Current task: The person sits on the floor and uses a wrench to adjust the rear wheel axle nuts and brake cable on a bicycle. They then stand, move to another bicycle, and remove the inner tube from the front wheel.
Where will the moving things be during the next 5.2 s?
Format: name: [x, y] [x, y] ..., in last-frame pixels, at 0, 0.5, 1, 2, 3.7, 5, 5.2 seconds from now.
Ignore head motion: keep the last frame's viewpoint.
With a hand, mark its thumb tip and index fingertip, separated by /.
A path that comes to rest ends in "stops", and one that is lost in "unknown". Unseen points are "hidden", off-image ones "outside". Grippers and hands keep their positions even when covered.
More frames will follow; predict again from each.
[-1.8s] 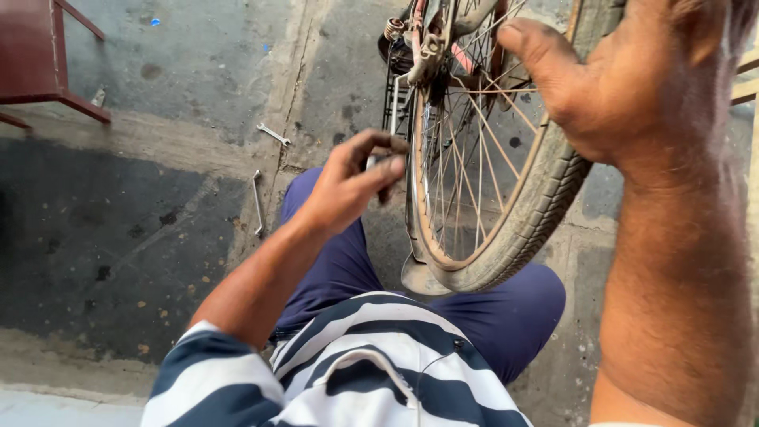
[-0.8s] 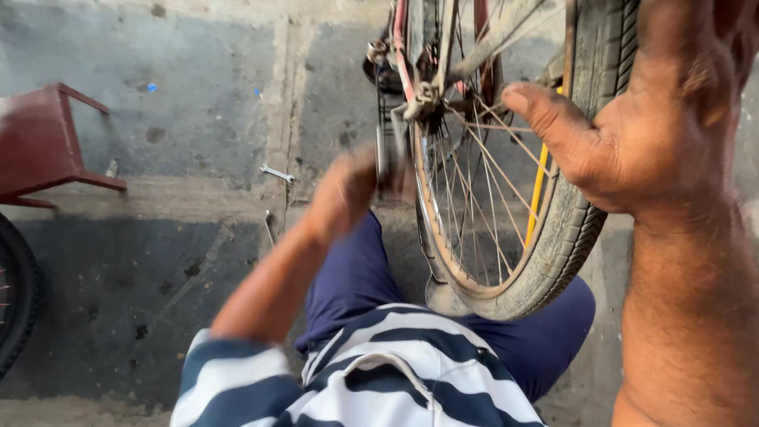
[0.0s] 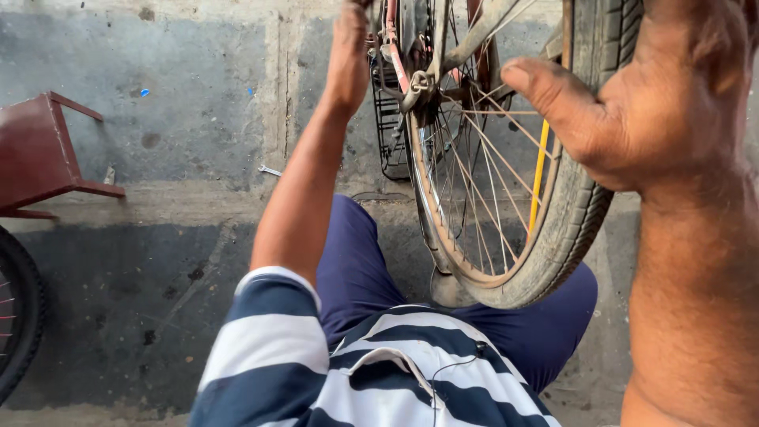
old red bicycle: [448, 93] [461, 98] [476, 105] [435, 97] hidden [434, 99] [431, 98]
L-shaped metal socket wrench: [377, 53] [361, 41] [376, 109] [401, 176] [381, 228] stops
left hand: [354, 32]/[360, 10] [345, 63]/[354, 43] [359, 100]/[370, 82] [371, 116]/[381, 91] [392, 86]/[397, 106] [395, 85]/[403, 97] [401, 121]/[391, 92]

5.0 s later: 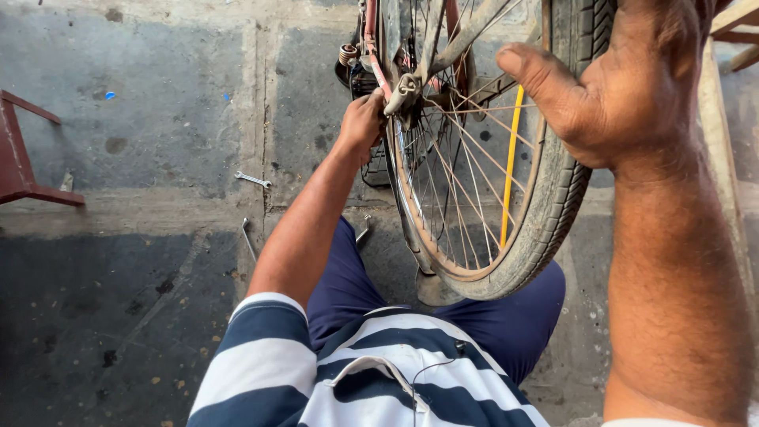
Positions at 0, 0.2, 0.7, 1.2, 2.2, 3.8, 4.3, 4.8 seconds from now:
old red bicycle: [436, 97] [433, 97] [431, 91] [435, 96] [427, 96] [450, 95] [452, 98] [454, 100]
left hand: [380, 93]/[386, 105] [386, 127]/[376, 99] [392, 120]/[392, 99] [387, 109]/[375, 84] [388, 154]/[388, 152] [385, 176]/[378, 180] [359, 151]/[361, 159] outside
right hand: [540, 74]/outside [544, 74]/outside [556, 77]/outside [565, 85]/[599, 15] [551, 73]/[548, 56] [544, 96]/[545, 72] unknown

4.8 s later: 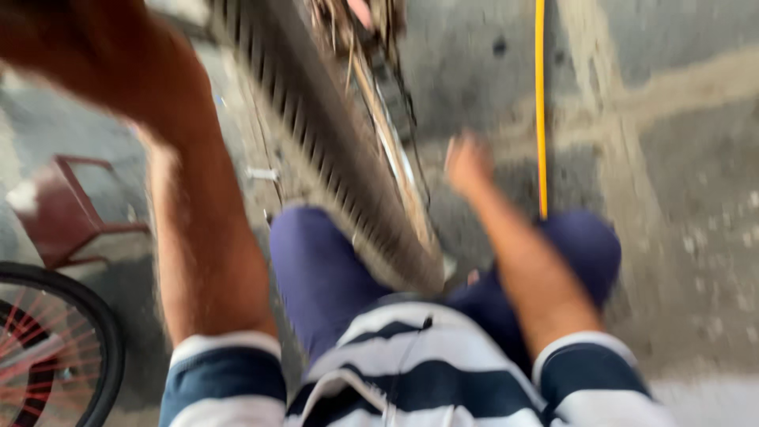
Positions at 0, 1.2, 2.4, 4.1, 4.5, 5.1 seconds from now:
old red bicycle: [338, 53] [320, 30] [310, 30] [312, 17] [319, 40] [331, 53]
L-shaped metal socket wrench: hidden [434, 49] hidden hidden hidden outside
left hand: outside outside outside [162, 16]/outside [37, 12]/outside outside
right hand: [446, 132]/[462, 124] [432, 77]/[429, 40] outside [402, 59]/[409, 44] unknown

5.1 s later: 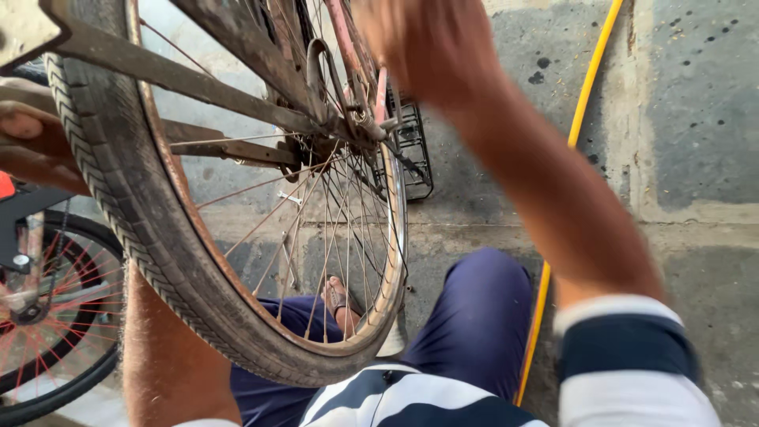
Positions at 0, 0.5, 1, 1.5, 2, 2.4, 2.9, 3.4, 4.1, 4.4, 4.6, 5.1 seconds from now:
old red bicycle: [323, 145] [319, 148] [308, 150] [292, 156] [281, 158] [278, 163] [271, 158] [273, 160] [282, 160] [273, 170] [262, 165] [272, 158]
L-shaped metal socket wrench: [396, 95] [446, 155] [425, 251] stops
left hand: [35, 120]/outside [39, 116]/outside [75, 93]/outside [129, 77]/[20, 71] [143, 66]/[30, 62] [154, 56]/[37, 72] [156, 54]/[70, 57] [162, 60]/[100, 66] [166, 50]/[138, 71] [168, 58]/[82, 60] [165, 56]/[82, 62] [171, 59]/[98, 64]
right hand: [383, 30]/[371, 6] [444, 193]/[450, 193] [411, 149]/[409, 126] [405, 130]/[392, 128] [401, 132]/[384, 121] [407, 132]/[398, 125] [414, 116]/[420, 121] [417, 123]/[424, 129] [426, 119]/[430, 126] [420, 127]/[417, 123] [417, 129]/[415, 122] [418, 108]/[429, 117]

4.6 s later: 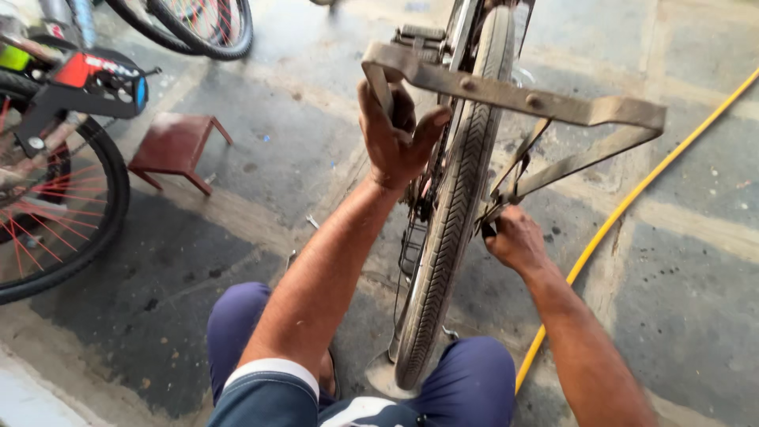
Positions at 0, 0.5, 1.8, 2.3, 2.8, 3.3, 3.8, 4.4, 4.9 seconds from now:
left hand: [448, 108]/[399, 82] [443, 110]/[397, 86] [445, 110]/[399, 86] [442, 107]/[397, 84] [439, 107]/[388, 81] [436, 106]/[386, 75] [437, 107]/[382, 76] [435, 111]/[383, 82] [442, 106]/[396, 78]
right hand: [487, 227]/[486, 222] [491, 214]/[494, 224] [488, 221]/[493, 227] [499, 214]/[493, 212] [490, 219]/[487, 207] [499, 213]/[493, 206] [491, 223]/[484, 211] [470, 224]/[469, 218] [475, 199]/[477, 176]

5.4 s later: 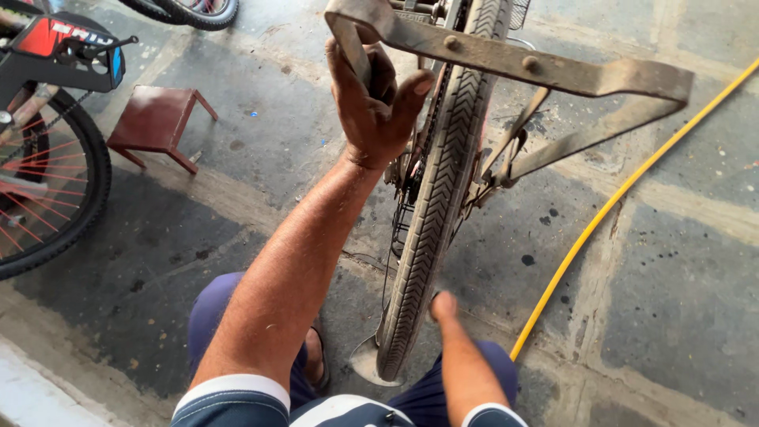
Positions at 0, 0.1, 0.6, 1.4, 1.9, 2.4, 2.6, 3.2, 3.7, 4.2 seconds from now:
old red bicycle: [444, 176] [443, 174] [429, 185] [373, 157] [386, 160] [379, 156] [370, 150] [371, 153] stops
left hand: [425, 76]/[366, 41] [429, 76]/[366, 35] [450, 68]/[390, 36] [379, 186]/[380, 166] [415, 212]/[411, 173] [406, 205]/[404, 187] [409, 202]/[415, 185] [404, 198]/[405, 194] [413, 207]/[417, 193] [397, 201]/[410, 182]
right hand: [423, 296]/[427, 291] [416, 295]/[420, 289] [465, 278]/[471, 271] [443, 181]/[473, 90] [444, 172]/[504, 132] [448, 167]/[493, 121] [442, 166]/[473, 113] [440, 166]/[478, 116] [441, 174]/[474, 124] [442, 172]/[470, 120]

